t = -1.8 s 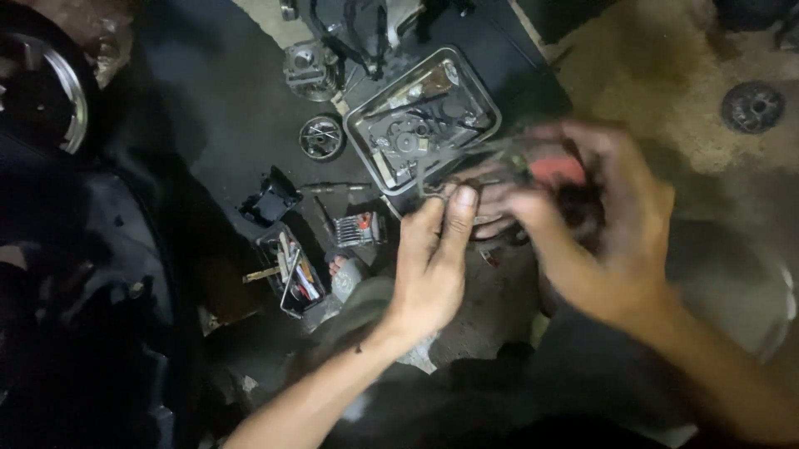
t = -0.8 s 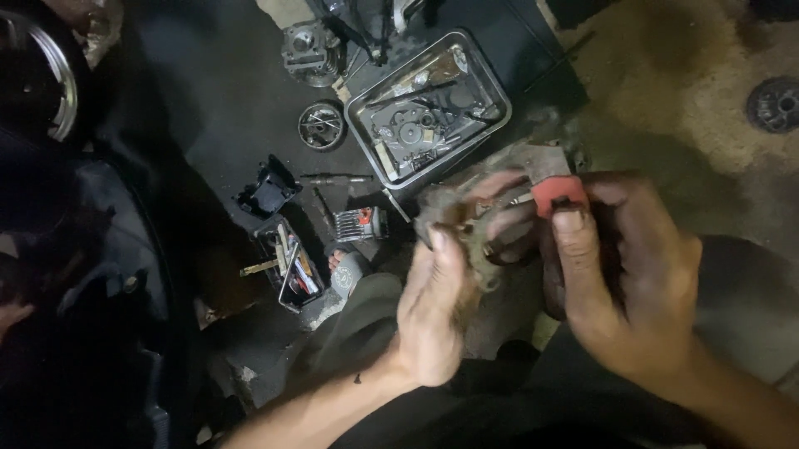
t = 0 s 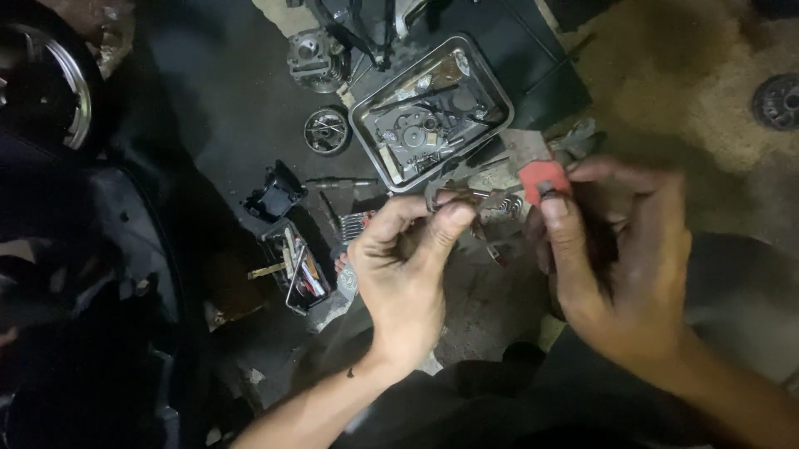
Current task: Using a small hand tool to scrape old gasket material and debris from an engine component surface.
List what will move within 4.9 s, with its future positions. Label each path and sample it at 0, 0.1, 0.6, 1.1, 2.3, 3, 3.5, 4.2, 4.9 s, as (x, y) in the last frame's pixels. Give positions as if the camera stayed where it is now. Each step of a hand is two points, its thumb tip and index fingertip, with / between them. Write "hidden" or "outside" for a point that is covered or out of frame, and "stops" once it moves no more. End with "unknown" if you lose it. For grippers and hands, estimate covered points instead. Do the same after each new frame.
red utility knife: (544, 182) (550, 180) (549, 179) (540, 186) (528, 197) (552, 170) (553, 162) (541, 177) (536, 177)
grey metal cylinder gasket: (497, 187) (500, 189) (506, 183) (498, 182) (500, 183) (497, 189) (495, 181) (490, 171) (489, 167)
left hand: (464, 218)/(452, 208) (471, 221)/(455, 209) (481, 231)/(443, 238) (477, 229)/(441, 238) (478, 228)/(439, 237) (466, 223)/(430, 237) (463, 216)/(426, 241) (445, 205)/(416, 220) (448, 207)/(412, 228)
right hand: (547, 211)/(583, 171) (552, 208)/(590, 168) (550, 205)/(589, 179) (541, 215)/(580, 186) (543, 216)/(575, 186) (557, 203)/(589, 173) (557, 196)/(591, 165) (545, 213)/(569, 180) (541, 212)/(565, 177)

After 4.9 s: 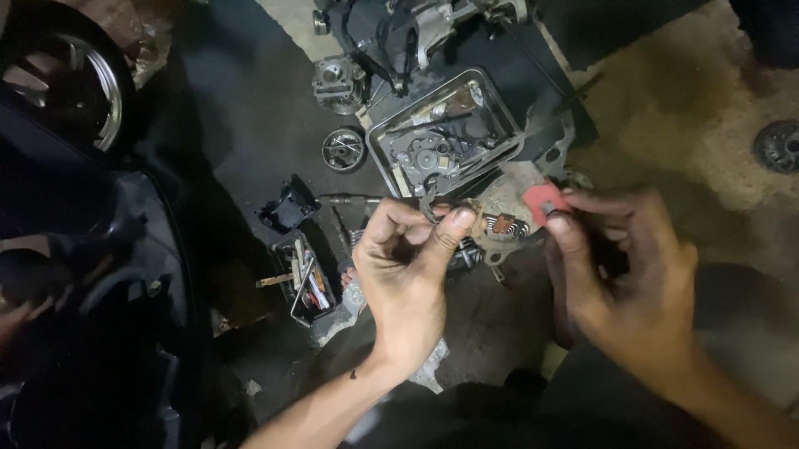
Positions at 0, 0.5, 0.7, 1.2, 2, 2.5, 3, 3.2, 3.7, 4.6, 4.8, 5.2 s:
red utility knife: (544, 202) (538, 206) (541, 205) (535, 210) (576, 193) (562, 214) (560, 219) (551, 233) (525, 257) (521, 262) (525, 260) (541, 245)
grey metal cylinder gasket: (502, 190) (500, 188) (500, 188) (501, 189) (486, 188) (466, 191) (435, 175) (432, 180) (433, 185) (432, 193) (435, 194) (453, 204)
left hand: (462, 224)/(428, 241) (460, 223)/(429, 234) (461, 224)/(430, 238) (459, 225)/(429, 234) (434, 210)/(415, 212) (414, 182)/(414, 175) (417, 184)/(457, 191) (411, 189)/(446, 189) (413, 196)/(439, 194) (409, 194)/(440, 199) (411, 195)/(440, 199) (424, 196)/(458, 214)
right hand: (547, 234)/(571, 203) (547, 232)/(572, 206) (544, 237)/(564, 207) (541, 241)/(560, 213) (584, 223)/(614, 189) (533, 245)/(544, 265) (563, 238)/(572, 194) (568, 249)/(570, 217) (540, 267)/(530, 242) (542, 279)/(530, 246) (544, 275)/(531, 246) (553, 263)/(551, 235)

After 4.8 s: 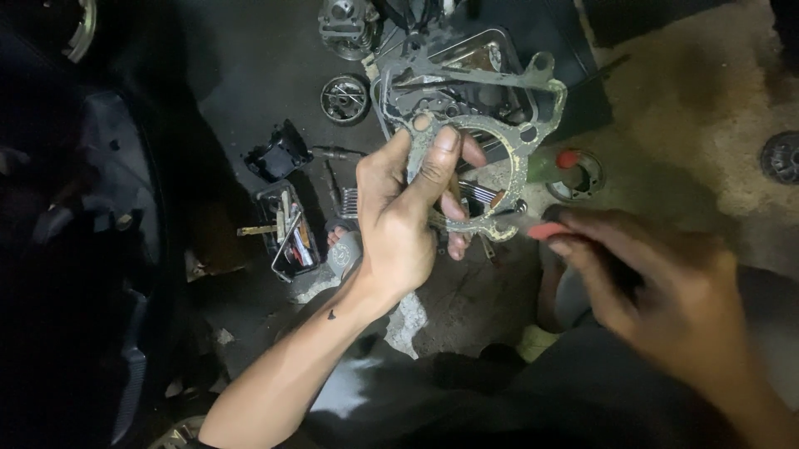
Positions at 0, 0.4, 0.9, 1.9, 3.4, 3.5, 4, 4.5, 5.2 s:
red utility knife: (549, 231) (570, 217) (570, 219) (555, 236) (593, 231) (600, 230) (619, 201) (599, 218) (541, 231)
grey metal cylinder gasket: (472, 140) (492, 154) (496, 153) (488, 151) (447, 132) (450, 132) (511, 133) (477, 173) (437, 166)
left hand: (447, 136)/(474, 149) (464, 138)/(494, 167) (466, 146)/(490, 146) (459, 135)/(495, 143) (420, 130)/(449, 115) (421, 133)/(442, 117) (488, 161)/(517, 120) (445, 175)/(507, 50) (391, 164)/(442, 56)
right hand: (567, 249)/(561, 215) (579, 237)/(584, 206) (573, 250)/(568, 222) (568, 262)/(568, 224) (566, 262)/(576, 231) (561, 261)/(578, 234) (569, 223)/(587, 252) (557, 247)/(584, 275) (535, 246)/(530, 231)

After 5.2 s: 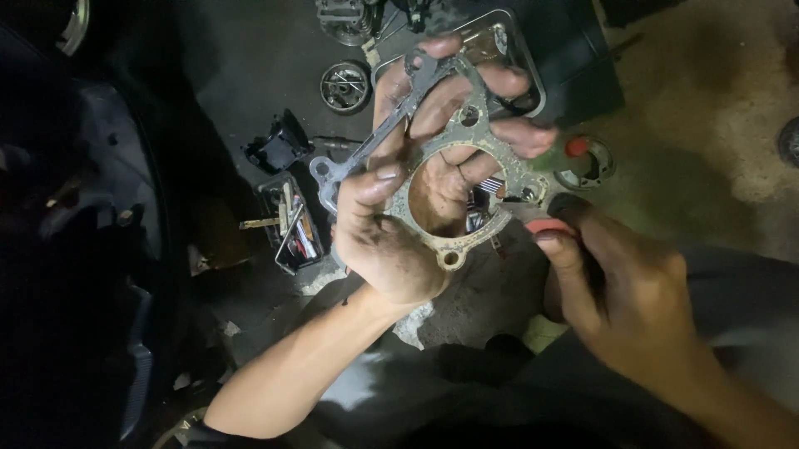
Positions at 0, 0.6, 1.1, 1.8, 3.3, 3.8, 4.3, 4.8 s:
red utility knife: (549, 227) (526, 246) (530, 241) (520, 250) (521, 247) (514, 252) (511, 255) (507, 259)
left hand: (390, 165)/(443, 46) (388, 167)/(434, 57) (381, 170)/(433, 63) (376, 172)/(422, 63) (380, 171)/(427, 71) (378, 168)/(458, 74) (379, 167)/(435, 64) (382, 172)/(435, 64)
right hand: (544, 243)/(539, 227) (526, 261)/(522, 247) (527, 257)/(528, 245) (519, 265)/(511, 244) (512, 270)/(508, 260) (508, 271)/(506, 264) (508, 275)/(504, 260) (505, 278)/(504, 267)

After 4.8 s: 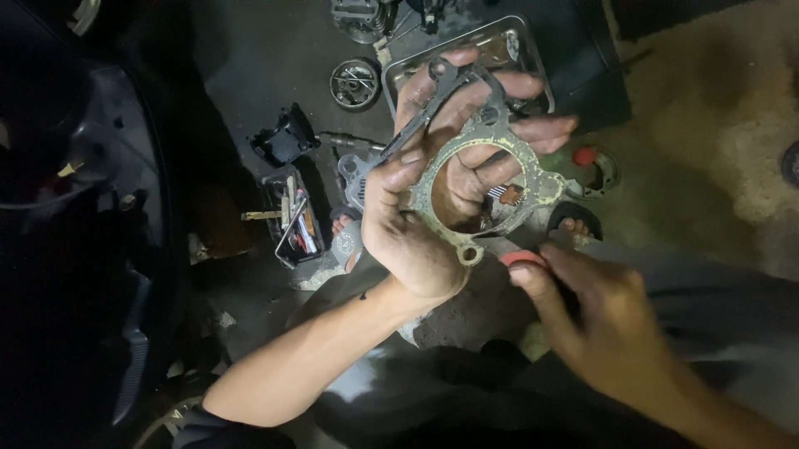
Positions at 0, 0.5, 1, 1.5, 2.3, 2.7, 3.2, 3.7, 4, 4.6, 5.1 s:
red utility knife: (522, 259) (528, 251) (532, 247) (541, 244) (541, 246) (551, 241) (558, 236) (627, 227) (608, 222) (592, 228) (583, 238)
grey metal cylinder gasket: (459, 163) (456, 164) (454, 163) (454, 166) (454, 165) (459, 165) (463, 165) (498, 184) (510, 204) (499, 210) (500, 212)
left hand: (412, 162)/(469, 59) (408, 161)/(466, 60) (406, 162)/(454, 58) (403, 160)/(461, 55) (405, 158)/(468, 56) (411, 153)/(478, 53) (417, 153)/(489, 50) (450, 169)/(488, 204) (493, 179)/(597, 131) (488, 179)/(592, 141) (469, 182)/(494, 193)
right hand: (519, 278)/(518, 267) (520, 277)/(513, 256) (525, 271)/(522, 259) (539, 260)/(532, 249) (537, 262)/(531, 252) (542, 263)/(534, 249) (561, 262)/(547, 245) (635, 240)/(626, 222) (634, 232)/(621, 206) (621, 237)/(606, 212) (615, 250)/(588, 223)

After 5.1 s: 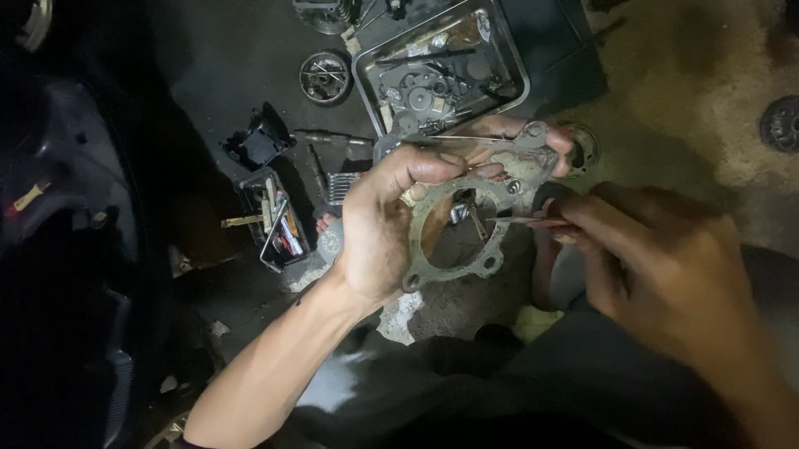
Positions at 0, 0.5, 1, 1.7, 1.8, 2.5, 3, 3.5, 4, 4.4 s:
red utility knife: (553, 223) (545, 232) (692, 175) (617, 154) (634, 138) outside outside (544, 55) (541, 61) (548, 44)
grey metal cylinder gasket: (462, 203) (469, 192) (362, 158) (521, 193) (526, 189) (455, 68) (419, 109) (435, 136) stops
left hand: (429, 175)/(454, 184) (440, 169)/(445, 158) (302, 100)/(356, 99) (521, 191)/(508, 218) (529, 191)/(524, 203) (417, 18)/(486, 12) (375, 77)/(408, 53) (408, 97)/(384, 38) (391, 90)/(427, 82) (393, 74)/(426, 94)
right hand: (585, 232)/(556, 207) (567, 252)/(536, 235) (697, 208)/(681, 189) (593, 173)/(587, 165) (632, 186)/(593, 158) outside (550, 11)/(534, 21) (550, 63)/(558, 28) (501, 97)/(512, 94) (505, 90)/(532, 55)

